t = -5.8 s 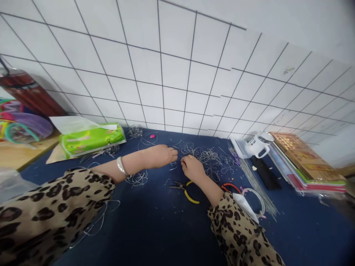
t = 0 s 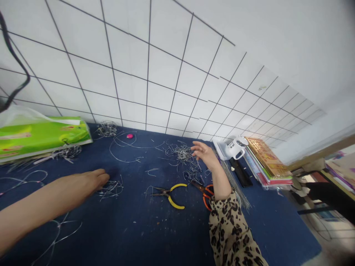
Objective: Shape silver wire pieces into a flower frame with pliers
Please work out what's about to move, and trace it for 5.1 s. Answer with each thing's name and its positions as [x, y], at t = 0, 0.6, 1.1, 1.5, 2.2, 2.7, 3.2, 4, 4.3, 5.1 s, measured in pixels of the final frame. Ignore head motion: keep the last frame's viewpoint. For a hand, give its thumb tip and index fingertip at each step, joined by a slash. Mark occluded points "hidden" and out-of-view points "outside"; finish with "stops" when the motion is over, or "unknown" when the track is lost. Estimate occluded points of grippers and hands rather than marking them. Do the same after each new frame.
tangled clump of silver wire pieces: [182, 153] [182, 153] [182, 153] [182, 153] [182, 153] [181, 152] [191, 158] [189, 160] stops
right hand: [197, 152]/[194, 146] [197, 165]/[196, 167] [200, 159]/[201, 159] [202, 154]/[201, 155] [150, 192]/[150, 191] [186, 165]/[182, 165] [204, 148]/[202, 145] [200, 150]/[198, 149] [201, 148]/[200, 145] [191, 145]/[189, 143]

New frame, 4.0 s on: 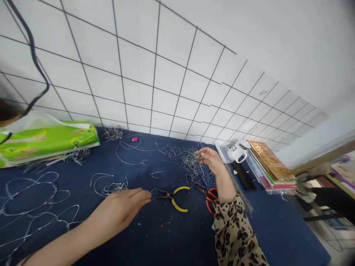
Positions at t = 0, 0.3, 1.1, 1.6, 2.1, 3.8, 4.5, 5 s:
tangled clump of silver wire pieces: [192, 163] [192, 165] [192, 165] [191, 166] [191, 165] [191, 167] [189, 167] [183, 168]
right hand: [203, 154]/[201, 152] [204, 151]/[202, 149] [193, 148]/[192, 147] [191, 147]/[192, 147] [197, 148]/[198, 149] [206, 158]/[203, 155] [202, 160]/[200, 155] [190, 165]/[188, 161]

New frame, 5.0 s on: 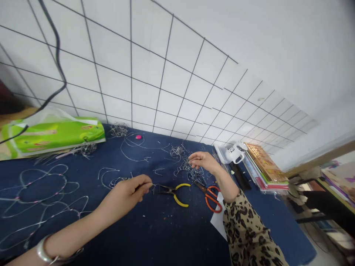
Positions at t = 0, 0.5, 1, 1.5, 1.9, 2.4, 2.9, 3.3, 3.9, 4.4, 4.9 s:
tangled clump of silver wire pieces: [189, 167] [189, 167] [189, 167] [186, 162] [190, 161] [192, 163] [192, 163] [192, 163] [192, 163] [192, 163] [196, 168]
small bunch of bent silver wires: [155, 186] [155, 182] [154, 183] [152, 179] [152, 178] [152, 179] [151, 178] [151, 179] [149, 183] stops
left hand: [151, 185]/[150, 189] [153, 181]/[155, 183] [153, 183]/[152, 183] [150, 179]/[148, 179] [148, 178]/[148, 179] [148, 179]/[147, 179] [148, 176]/[148, 177] [148, 177]/[147, 179] [152, 184]/[153, 180] [146, 179]/[147, 176] [147, 180]/[147, 176]
right hand: [192, 162]/[190, 159] [158, 179]/[155, 176] [160, 174]/[156, 174] [183, 154]/[183, 154] [201, 150]/[200, 149] [206, 152]/[204, 151] [181, 146]/[182, 144] [191, 142]/[192, 143] [154, 180]/[154, 180] [150, 180]/[145, 177] [193, 165]/[193, 160]

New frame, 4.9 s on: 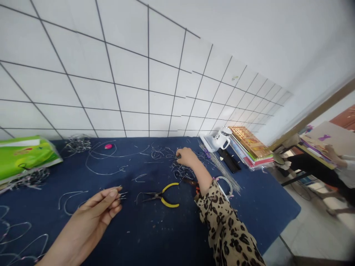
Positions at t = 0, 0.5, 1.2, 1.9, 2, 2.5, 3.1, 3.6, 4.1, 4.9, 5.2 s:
tangled clump of silver wire pieces: [182, 164] [187, 158] [185, 157] [184, 159] [185, 159] [185, 159] [180, 158] [180, 159] [181, 158] [181, 155] [182, 153]
right hand: [179, 161]/[178, 156] [196, 145]/[193, 142] [194, 139]/[192, 133] [187, 151]/[183, 151] [186, 152]/[183, 152] [186, 148]/[186, 149] [183, 144]/[182, 145] [177, 156]/[175, 154] [187, 152]/[183, 149] [186, 149]/[186, 148] [189, 143]/[188, 140]

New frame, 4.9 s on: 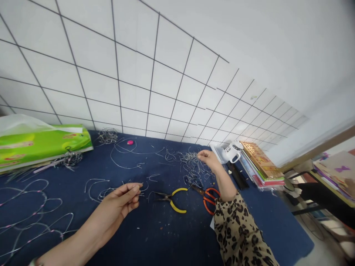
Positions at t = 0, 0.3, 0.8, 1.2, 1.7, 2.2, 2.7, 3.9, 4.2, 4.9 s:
right hand: [199, 157]/[198, 156] [203, 152]/[202, 149] [210, 151]/[207, 148] [209, 159]/[208, 158] [193, 161]/[195, 162] [198, 179]/[199, 177] [199, 177]/[199, 178] [203, 163]/[200, 160] unknown

